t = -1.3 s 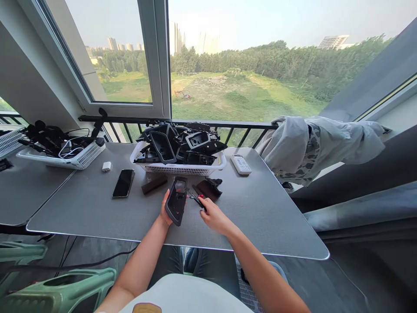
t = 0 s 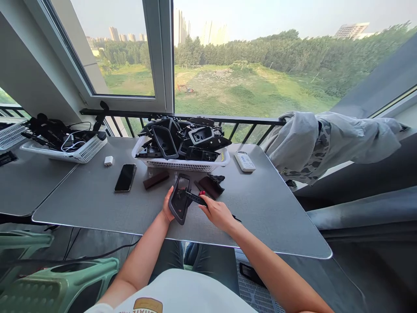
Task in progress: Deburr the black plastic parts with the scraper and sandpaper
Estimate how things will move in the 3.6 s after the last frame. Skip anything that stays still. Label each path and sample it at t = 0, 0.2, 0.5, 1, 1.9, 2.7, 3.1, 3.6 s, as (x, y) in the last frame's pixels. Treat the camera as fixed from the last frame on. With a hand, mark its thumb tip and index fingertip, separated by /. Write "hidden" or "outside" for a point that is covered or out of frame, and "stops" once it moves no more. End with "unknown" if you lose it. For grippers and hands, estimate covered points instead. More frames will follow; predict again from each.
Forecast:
black plastic trim part with silver rim: (180, 198) (179, 199) (180, 199) (181, 199) (179, 198) (172, 192) (169, 188) (168, 190)
black calipers: (202, 202) (203, 200) (203, 200) (203, 200) (202, 200) (211, 190) (208, 197) (206, 196)
left hand: (174, 187)/(184, 188) (173, 187)/(185, 188) (175, 187)/(186, 189) (174, 187)/(186, 190) (174, 187)/(186, 189) (168, 186)/(173, 186) (174, 190)/(164, 185) (175, 192)/(163, 188)
right hand: (200, 205)/(197, 197) (202, 204)/(199, 195) (202, 203)/(199, 194) (200, 203)/(200, 196) (199, 204)/(197, 195) (209, 195)/(207, 186) (206, 201)/(205, 190) (205, 199)/(204, 190)

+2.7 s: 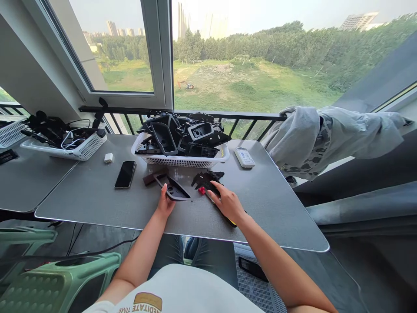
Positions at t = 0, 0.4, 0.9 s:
left hand: (167, 182)/(172, 183) (173, 186)/(164, 181) (174, 188)/(162, 184)

